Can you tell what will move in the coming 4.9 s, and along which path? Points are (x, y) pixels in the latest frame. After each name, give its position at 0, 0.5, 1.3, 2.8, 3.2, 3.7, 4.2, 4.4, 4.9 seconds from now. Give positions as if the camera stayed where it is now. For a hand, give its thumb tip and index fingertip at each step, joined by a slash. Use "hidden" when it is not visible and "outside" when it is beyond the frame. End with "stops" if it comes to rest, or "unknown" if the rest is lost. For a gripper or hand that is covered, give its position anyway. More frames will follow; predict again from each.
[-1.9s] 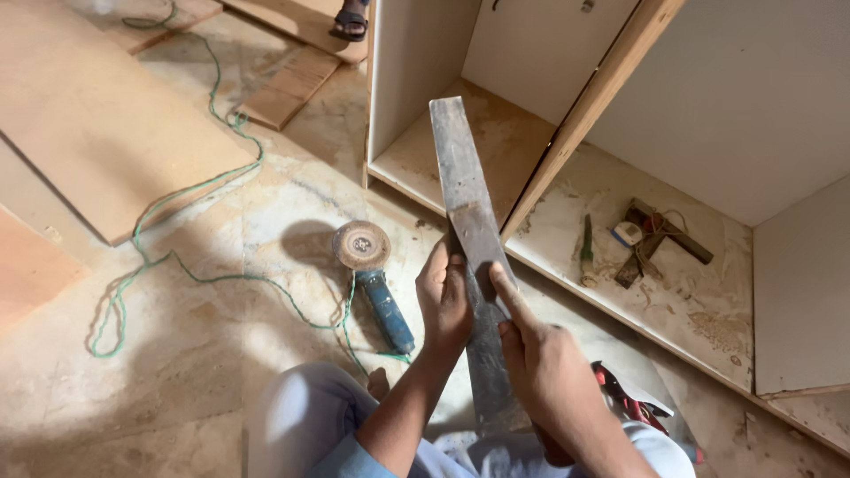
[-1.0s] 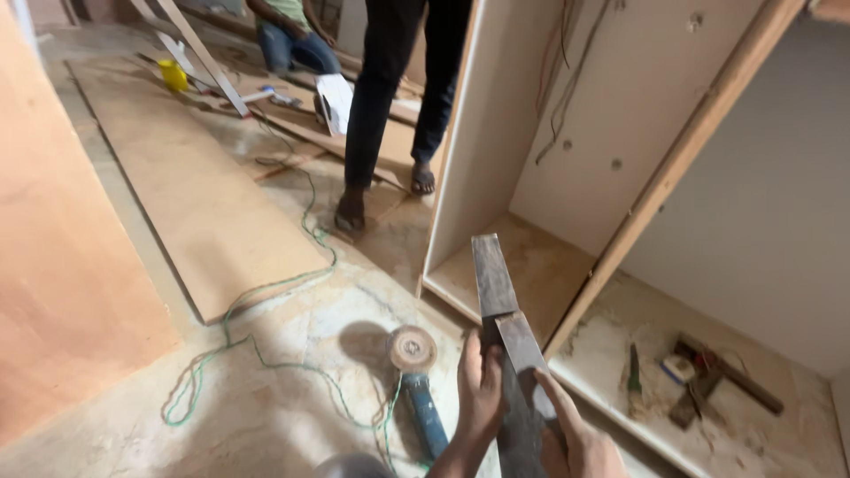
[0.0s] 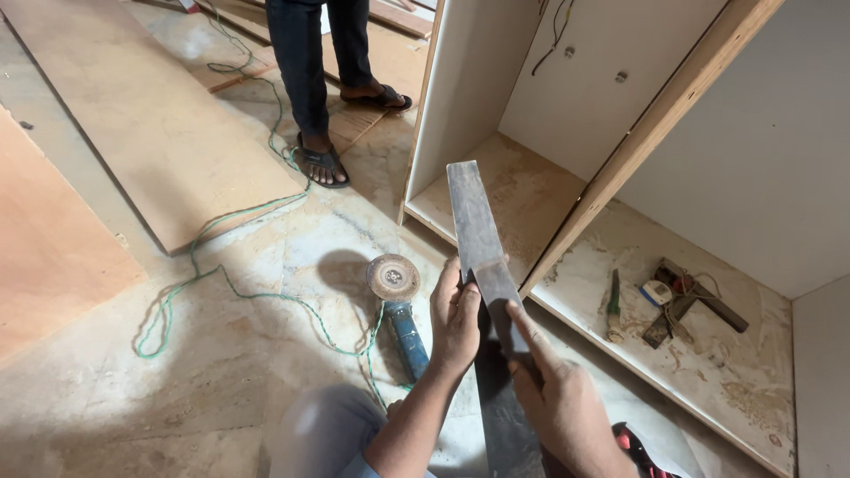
steel hand saw: (498, 385) (494, 379) (496, 378) (491, 376) (493, 374) (494, 375) (495, 370) (496, 365) (494, 362)
flat metal file with wooden handle: (514, 343) (508, 338) (503, 317) (502, 322) (507, 314) (508, 327) (517, 334) (520, 311) (520, 319)
right hand: (512, 370)/(518, 299) (502, 363)/(508, 298) (501, 344)/(503, 277) (498, 347)/(501, 280) (500, 340)/(507, 274) (506, 355)/(511, 290) (509, 354)/(514, 283) (517, 334)/(523, 270) (514, 346)/(519, 280)

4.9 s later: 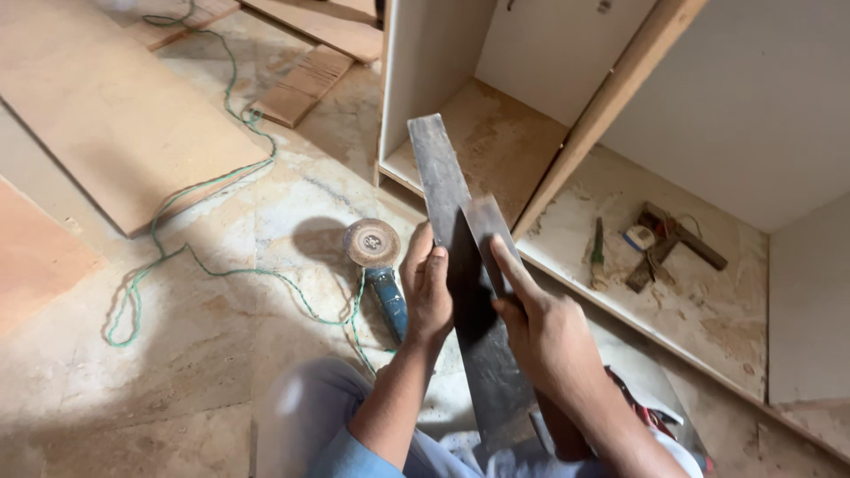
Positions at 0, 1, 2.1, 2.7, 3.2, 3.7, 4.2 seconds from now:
flat metal file with wooden handle: (502, 281) (506, 299) (507, 271) (501, 277) (493, 268) (486, 261) (480, 249)
right hand: (498, 309)/(499, 241) (501, 318)/(502, 251) (501, 295)/(506, 228) (493, 295)/(493, 228) (492, 289)/(487, 219) (483, 281)/(477, 212) (478, 264)/(476, 198)

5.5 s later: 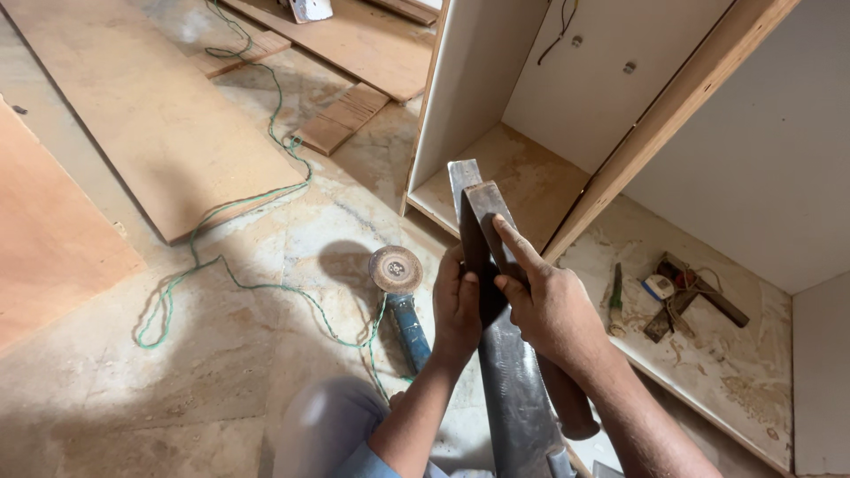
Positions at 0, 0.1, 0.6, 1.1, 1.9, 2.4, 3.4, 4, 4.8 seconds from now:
steel hand saw: (506, 358) (504, 359) (493, 363) (491, 366) (492, 369) (489, 363) (493, 366) (491, 364) (490, 360)
flat metal file with wooden handle: (509, 268) (509, 273) (498, 284) (493, 283) (494, 280) (496, 293) (494, 277) (489, 271) (486, 262)
left hand: (470, 272)/(480, 245) (467, 267)/(476, 244) (461, 261)/(462, 244) (458, 256)/(457, 222) (459, 256)/(461, 227) (455, 252)/(457, 221) (461, 255)/(462, 226) (455, 251)/(456, 222) (453, 252)/(449, 218)
right hand: (501, 281)/(501, 215) (502, 291)/(503, 221) (492, 305)/(489, 233) (477, 302)/(481, 233) (483, 298)/(486, 235) (484, 311)/(486, 246) (481, 294)/(485, 230) (475, 285)/(478, 220) (473, 277)/(475, 213)

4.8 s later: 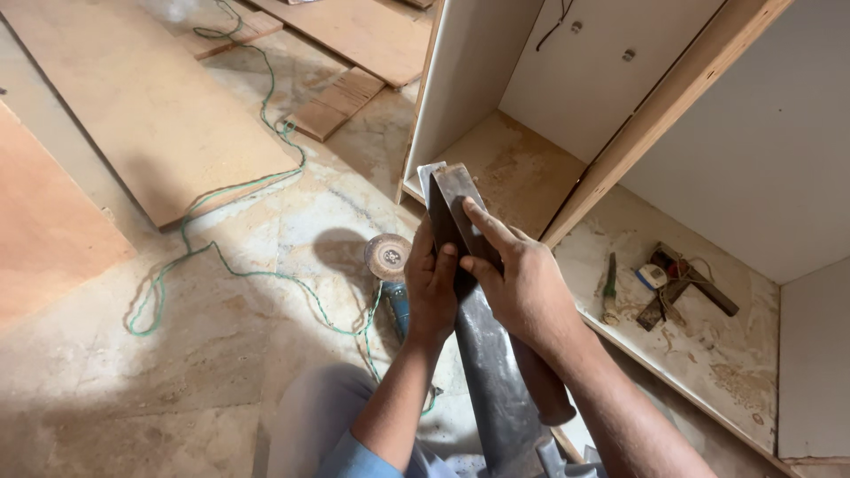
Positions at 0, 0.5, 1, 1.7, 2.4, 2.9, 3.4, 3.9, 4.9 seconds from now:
flat metal file with wooden handle: (483, 252) (485, 254) (478, 251) (475, 261) (479, 262) (482, 269) (485, 264) (481, 253) (487, 281)
right hand: (470, 267)/(473, 202) (470, 269)/(474, 203) (463, 267)/(467, 202) (462, 273)/(463, 205) (464, 272)/(469, 204) (469, 286)/(473, 216) (468, 271)/(474, 206) (469, 266)/(475, 201) (470, 289)/(476, 226)

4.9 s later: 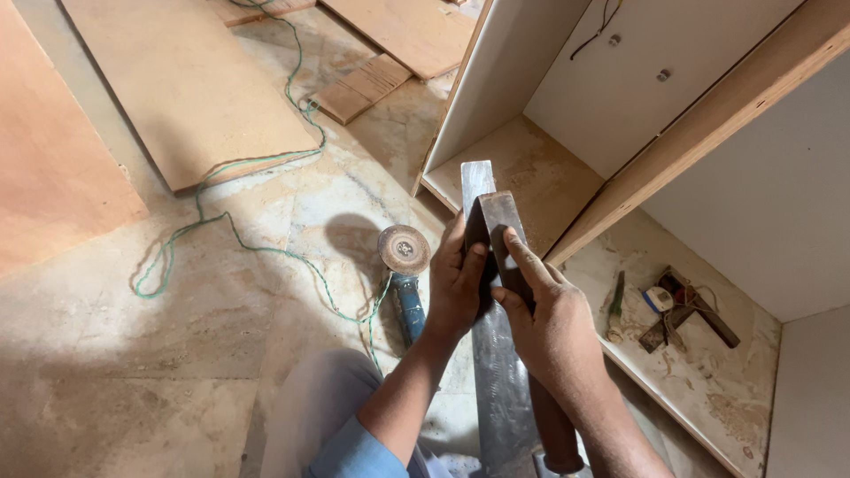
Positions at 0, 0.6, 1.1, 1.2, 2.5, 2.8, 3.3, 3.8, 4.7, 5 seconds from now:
flat metal file with wooden handle: (514, 281) (520, 260) (521, 267) (523, 273) (524, 279) (524, 264) (520, 275) (519, 282) (531, 255) (529, 272)
right hand: (496, 288)/(509, 226) (502, 273)/(519, 210) (504, 279)/(520, 216) (502, 286)/(518, 222) (505, 290)/(519, 226) (508, 277)/(524, 211) (503, 287)/(515, 222) (500, 291)/(512, 228) (510, 270)/(540, 198) (510, 287)/(536, 218)

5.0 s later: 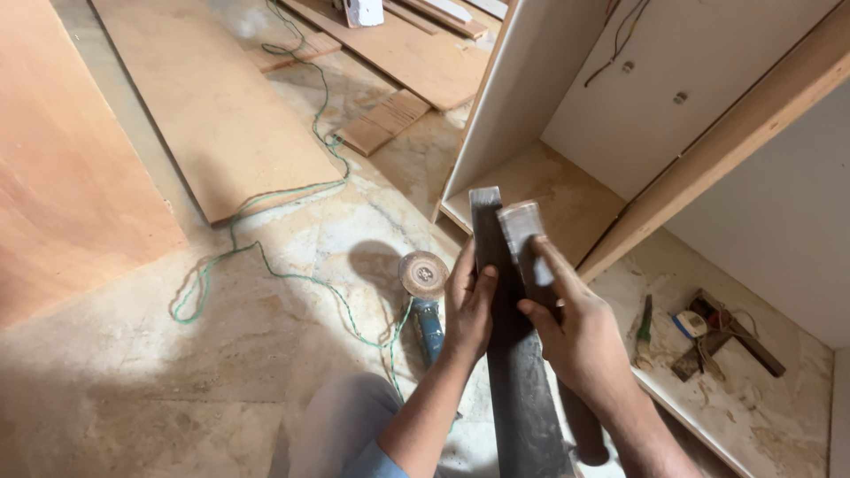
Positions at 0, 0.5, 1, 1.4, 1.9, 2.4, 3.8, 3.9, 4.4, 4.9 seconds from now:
flat metal file with wooden handle: (541, 292) (521, 314) (518, 303) (520, 287) (510, 289) (516, 277) (533, 329) (531, 318) (538, 304) (538, 303)
left hand: (491, 266)/(488, 228) (478, 268)/(486, 229) (478, 269)/(494, 237) (485, 275)/(495, 233) (482, 276)/(489, 230) (486, 274)/(492, 230) (475, 260)/(506, 221) (475, 259)/(504, 220) (477, 262)/(504, 224) (474, 264)/(502, 227)
right hand: (522, 307)/(545, 238) (503, 329)/(515, 264) (504, 315)/(512, 255) (505, 301)/(514, 241) (499, 302)/(507, 240) (499, 285)/(509, 224) (521, 336)/(519, 284) (519, 327)/(518, 277) (527, 315)/(526, 267) (525, 311)/(526, 264)

